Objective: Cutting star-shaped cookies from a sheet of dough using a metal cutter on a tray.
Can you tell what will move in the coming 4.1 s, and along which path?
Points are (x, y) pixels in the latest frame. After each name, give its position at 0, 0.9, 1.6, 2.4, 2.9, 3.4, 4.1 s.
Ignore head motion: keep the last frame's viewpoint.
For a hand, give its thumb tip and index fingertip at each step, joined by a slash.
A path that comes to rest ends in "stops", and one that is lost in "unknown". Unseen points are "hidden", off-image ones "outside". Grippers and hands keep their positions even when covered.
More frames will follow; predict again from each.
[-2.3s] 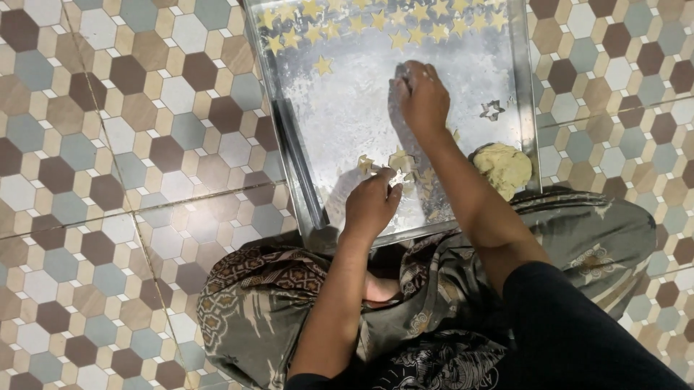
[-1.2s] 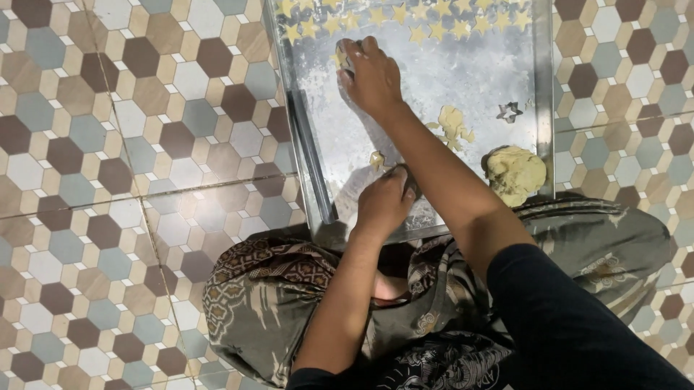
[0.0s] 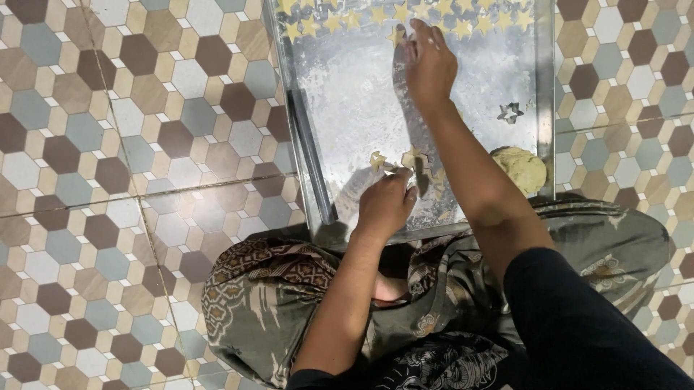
star-shaped dough cookie: (396, 37) (514, 93) stops
clump of dough scraps: (408, 161) (428, 194) (437, 160) (459, 166) (468, 169) (471, 165) (475, 158)
left hand: (409, 189)/(405, 175) (386, 202)/(390, 183) (425, 165)/(416, 146) (442, 177)/(428, 153) (456, 162)/(428, 147) (474, 157)/(460, 136) (481, 137)/(476, 149)
right hand: (413, 43)/(416, 22) (475, 199)/(479, 182) (480, 135)/(482, 122) (476, 155)/(472, 148) (511, 195)/(509, 190) (509, 188)/(509, 189) (516, 195)/(528, 159)

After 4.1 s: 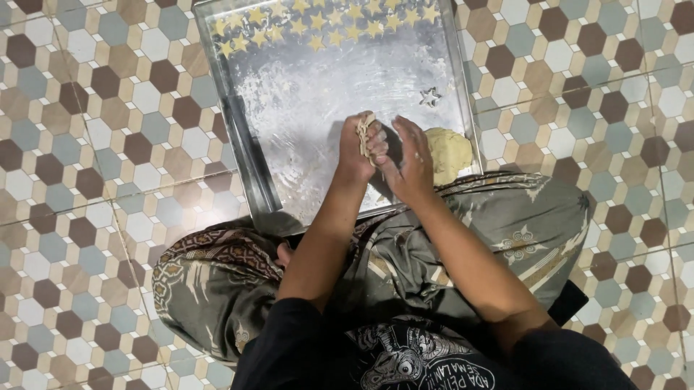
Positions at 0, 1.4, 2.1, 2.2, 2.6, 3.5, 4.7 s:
left hand: (365, 115)/(364, 126) (365, 147)/(375, 157) (350, 131)/(356, 125) (340, 129)/(351, 136) (365, 159)/(344, 164) (359, 169)/(351, 166) (359, 137)/(366, 153)
right hand: (379, 152)/(393, 122) (366, 156)/(369, 138) (410, 172)/(400, 167) (400, 181)/(393, 174) (378, 189)/(399, 168) (385, 164)/(385, 160) (366, 178)/(364, 176)

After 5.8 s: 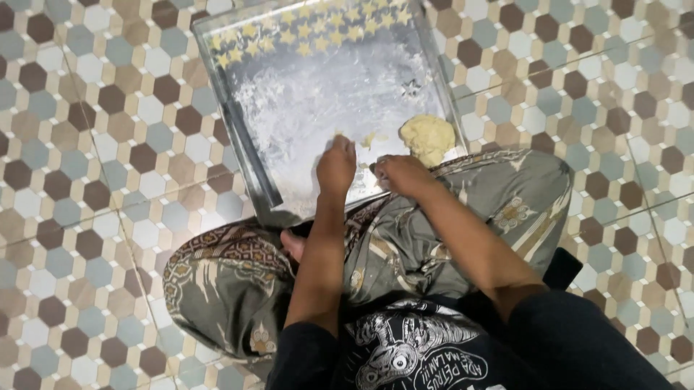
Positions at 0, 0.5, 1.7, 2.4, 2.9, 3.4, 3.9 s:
clump of dough scraps: hidden hidden hidden hidden hidden (334, 142) (304, 153)
left hand: (351, 146)/(348, 148) (364, 166)/(361, 159) (349, 132)/(350, 129) (346, 130)/(352, 140) (314, 118)/(328, 124) (300, 120)/(333, 114) (262, 136)/(301, 123)
right hand: (385, 184)/(383, 180) (385, 181)/(383, 182) (383, 162)/(379, 159) (369, 147)/(364, 143) (377, 139)/(383, 122) (360, 129)/(363, 116) (367, 134)/(365, 120)

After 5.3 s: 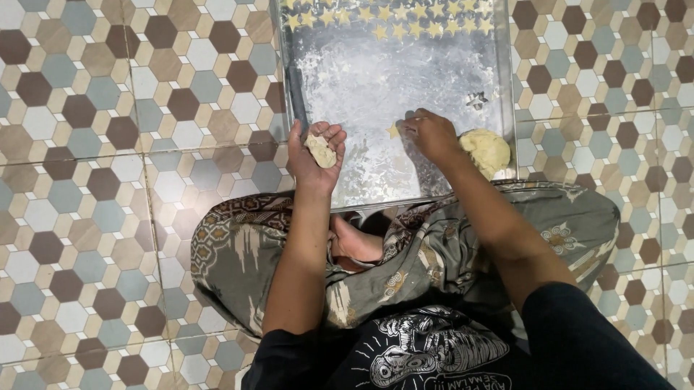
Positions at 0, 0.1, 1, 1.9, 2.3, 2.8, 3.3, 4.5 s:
star-shaped dough cookie: (394, 131) (394, 131) (394, 131) (393, 136) (389, 139) (389, 113) (404, 114) hidden
left hand: (294, 118)/(319, 126) (295, 118)/(321, 126) (297, 120)/(322, 127) (297, 123)/(322, 129) (297, 122)/(322, 128) (300, 121)/(325, 128) (303, 121)/(329, 129) (310, 118)/(334, 123)
right hand: (408, 131)/(404, 126) (404, 130)/(401, 126) (405, 131)/(400, 125) (390, 143)/(394, 128) (389, 149)/(390, 137) (397, 120)/(399, 107) (408, 112)/(421, 96) (368, 46)/(360, 36)

